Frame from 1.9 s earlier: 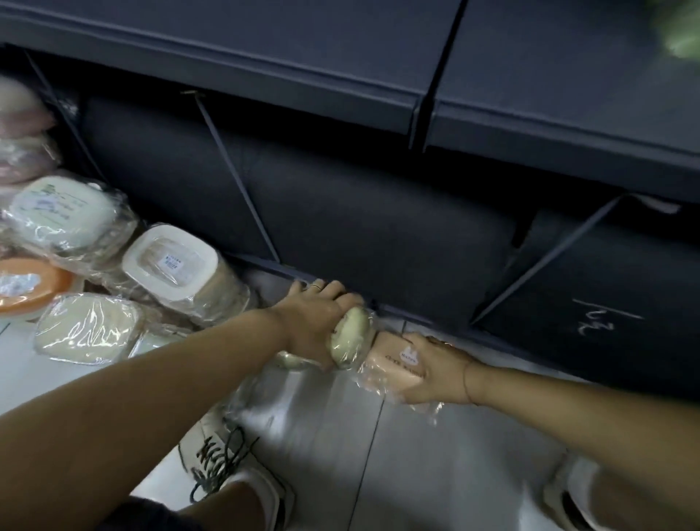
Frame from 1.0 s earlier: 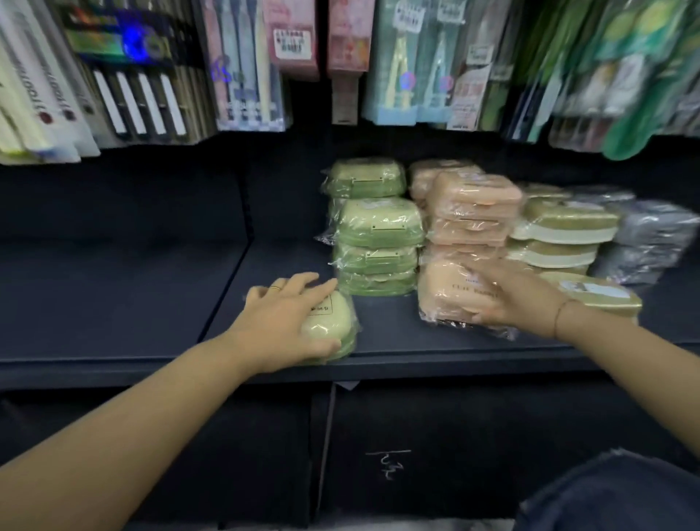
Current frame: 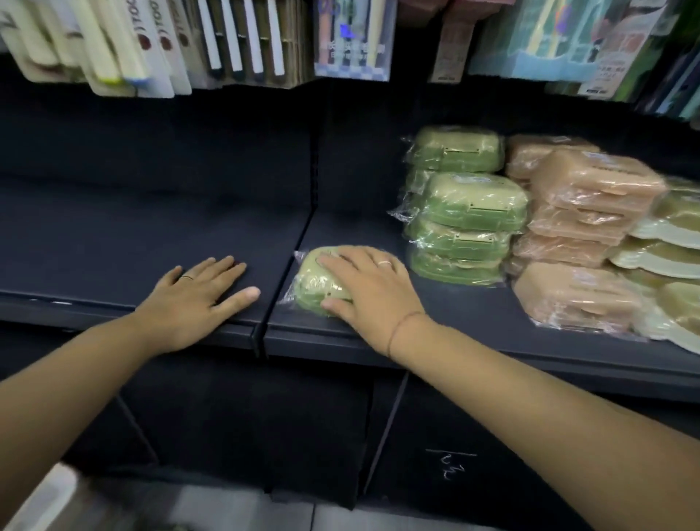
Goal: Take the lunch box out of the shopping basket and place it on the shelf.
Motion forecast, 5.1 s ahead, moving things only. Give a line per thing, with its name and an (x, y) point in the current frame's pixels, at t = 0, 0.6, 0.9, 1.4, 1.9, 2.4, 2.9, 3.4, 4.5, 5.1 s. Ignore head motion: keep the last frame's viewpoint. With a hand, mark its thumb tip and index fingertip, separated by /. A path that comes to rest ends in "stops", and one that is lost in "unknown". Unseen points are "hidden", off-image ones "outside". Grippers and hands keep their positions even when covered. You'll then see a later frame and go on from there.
light green wrapped box: (337, 280) (343, 213) (355, 213) (355, 213) (355, 213) (355, 213) (355, 213) (355, 213) (348, 209) (411, 312)
light green wrapped box: outside outside outside outside outside outside (329, 208) (408, 145) (460, 163) (460, 163)
gray-green rabbit box: outside outside outside outside outside outside (192, 275) (217, 246) (232, 250) (226, 249)
left hand: (250, 290)/(245, 257) (259, 291)/(250, 261) (208, 336)/(209, 288) outside outside outside/(81, 494) (190, 319)/(196, 233) (208, 264)/(224, 232) (209, 252)/(206, 214) (208, 255)/(207, 217)
right hand: (323, 296)/(319, 252) (343, 220)/(339, 196) (263, 230)/(284, 199) outside/(178, 522) outside/(176, 504) outside/(209, 480) (331, 248)/(349, 169) (413, 197)/(426, 106) (313, 225)/(343, 191) (372, 346)/(413, 297)

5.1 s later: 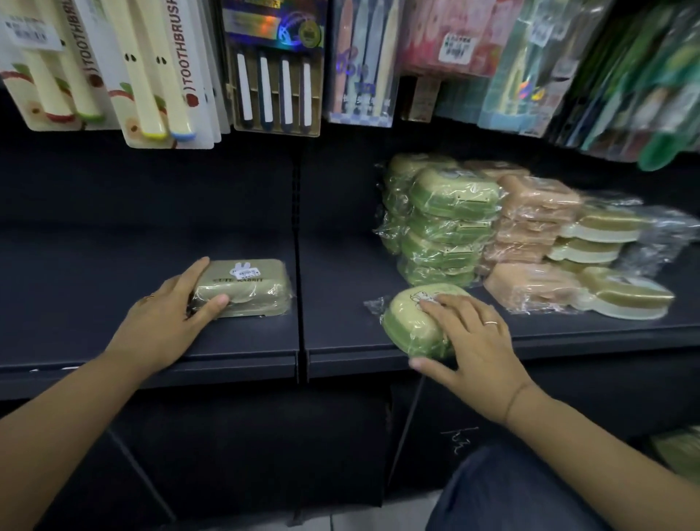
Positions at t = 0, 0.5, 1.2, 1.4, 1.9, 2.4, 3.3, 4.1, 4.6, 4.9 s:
light green wrapped box: (429, 320) (458, 298) stops
gray-green rabbit box: (242, 287) (244, 290) (262, 281) (334, 252) (336, 231) (330, 244) stops
gray-green rabbit box: outside outside outside outside outside outside outside (302, 369) (337, 216) (334, 215)
white clear-lidded box: outside outside outside outside outside outside outside (156, 345) (236, 292) (230, 279)
left hand: (224, 295)/(207, 256) (225, 296)/(207, 256) (229, 301)/(223, 285) (229, 304)/(223, 282) (235, 310)/(221, 279) (178, 385)/(178, 355) outside/(82, 527) (180, 413)/(153, 267) (248, 312)/(228, 247) (225, 298)/(186, 239)
right hand: (408, 353)/(420, 306) (446, 303)/(454, 276) (253, 294)/(258, 265) (335, 257)/(335, 239) (325, 234)/(336, 221) (187, 416)/(199, 358) outside (324, 412)/(310, 309) (343, 227)/(349, 192) (344, 221)/(347, 196)

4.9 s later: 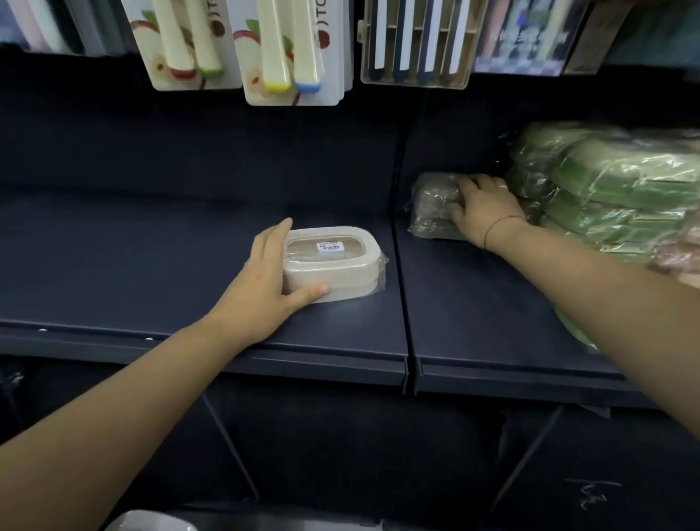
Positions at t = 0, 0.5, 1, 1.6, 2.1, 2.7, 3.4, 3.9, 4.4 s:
gray-green rabbit box: outside outside outside outside outside outside (486, 217) (449, 243) (445, 256)
white clear-lidded box: (330, 263) (337, 254) (359, 214) stops
white clear-lidded box: (151, 522) (151, 522) (151, 522) (151, 522) outside outside (325, 282) (305, 269) (314, 258)
left hand: (326, 284)/(289, 215) (324, 278)/(280, 219) (302, 298)/(285, 258) (235, 356)/(231, 311) outside/(160, 514) outside/(203, 502) (350, 346)/(346, 245) (299, 313)/(269, 243) (289, 298)/(263, 255)
right hand: (456, 204)/(461, 174) (380, 210)/(392, 176) (359, 228)/(360, 197) (220, 340)/(234, 274) outside outside (477, 268)/(515, 194) (473, 258)/(460, 218) (296, 291)/(293, 227)

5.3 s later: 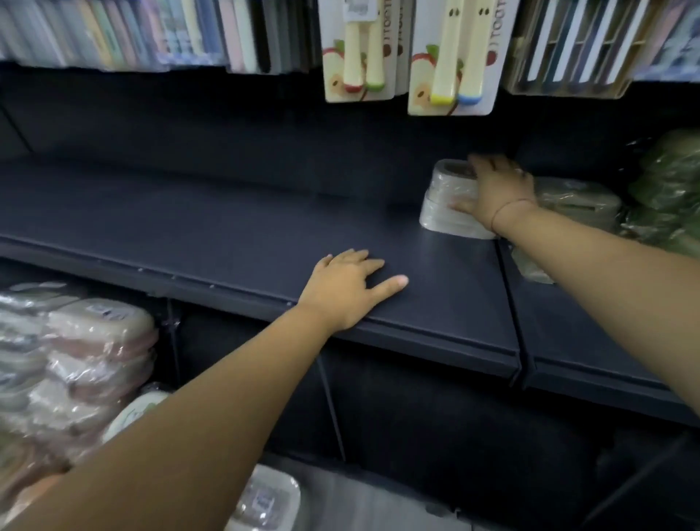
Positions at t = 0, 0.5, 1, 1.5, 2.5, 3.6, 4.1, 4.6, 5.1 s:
gray-green rabbit box: hidden outside outside outside (601, 219) (607, 233) stops
white clear-lidded box: (264, 500) (264, 500) (275, 504) (275, 506) (447, 287) (418, 268) (468, 237) (470, 243) (470, 243)
white clear-lidded box: hidden hidden hidden hidden (270, 491) (270, 491) (270, 491) (270, 491) (281, 506)
left hand: (403, 279)/(384, 258) outside/(231, 511) outside/(293, 444) outside/(292, 464) (477, 328)/(481, 235) (402, 290)/(367, 219) (382, 295)/(366, 252) (315, 391)/(311, 342) (300, 527)/(290, 462)
right hand: (450, 200)/(471, 156) outside/(290, 515) outside outside (596, 263)/(623, 184) (448, 278)/(459, 216) (468, 249)/(470, 217) (356, 380)/(367, 330) outside

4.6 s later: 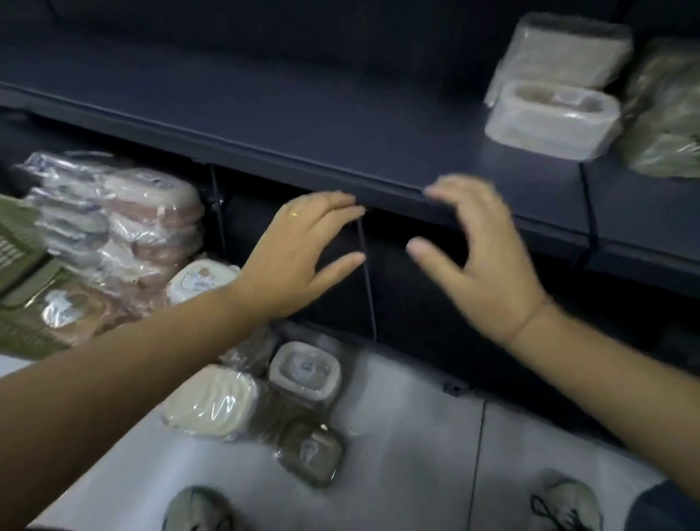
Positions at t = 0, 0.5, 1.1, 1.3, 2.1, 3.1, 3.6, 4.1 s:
gray-green rabbit box: (311, 452) (304, 441) (346, 452) (376, 432) outside outside stops
white clear-lidded box: (305, 370) (318, 370) (325, 372) (341, 371) (515, 151) (501, 147) (584, 61) (560, 71)
left hand: (365, 252)/(360, 211) (336, 384)/(327, 337) (322, 401)/(332, 339) (342, 403)/(354, 338) (558, 194)/(554, 84) (475, 165)/(447, 116) (443, 154)/(418, 123) (406, 166)/(392, 141)
right hand: (410, 240)/(424, 197) (292, 477)/(331, 407) (335, 488)/(361, 423) (373, 471)/(385, 401) outside (511, 127)/(525, 77) (560, 81)/(603, 16) (522, 88)/(572, 30)

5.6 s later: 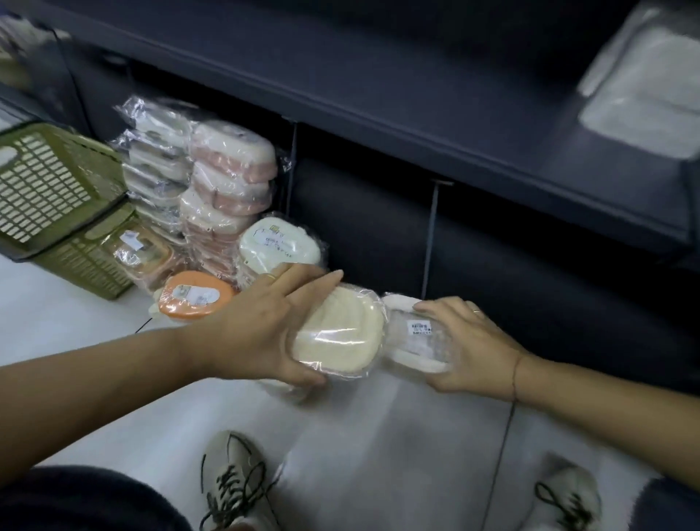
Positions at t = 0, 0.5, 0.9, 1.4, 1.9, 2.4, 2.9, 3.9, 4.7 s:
white clear-lidded box: (418, 335) outside outside stops
cream ribbed-lid box: (335, 331) (507, 78) (491, 93) (468, 73) (521, 59) (519, 54) stops
cream ribbed-lid box: hidden hidden hidden hidden hidden (253, 308) (255, 354) (368, 160) (527, 9)
pale mint cartoon box: (279, 246) (279, 246) (279, 246) (279, 246) (279, 246) (279, 246) (285, 264) (337, 94) (377, 81)
left hand: (326, 380)/(340, 271) (512, 132)/(489, 24) (489, 116)/(489, 70) (452, 95)/(447, 41) (390, 97)/(404, 89) (381, 105)/(383, 86) (270, 297)/(299, 225) (325, 135)/(335, 38) (381, 80)/(364, 42)
right hand: (424, 383)/(407, 309) outside outside (472, 94)/(484, 62) (523, 71)/(535, 42) (404, 77)/(430, 36) (243, 385)/(297, 333) (376, 239)/(415, 133) (518, 38)/outside

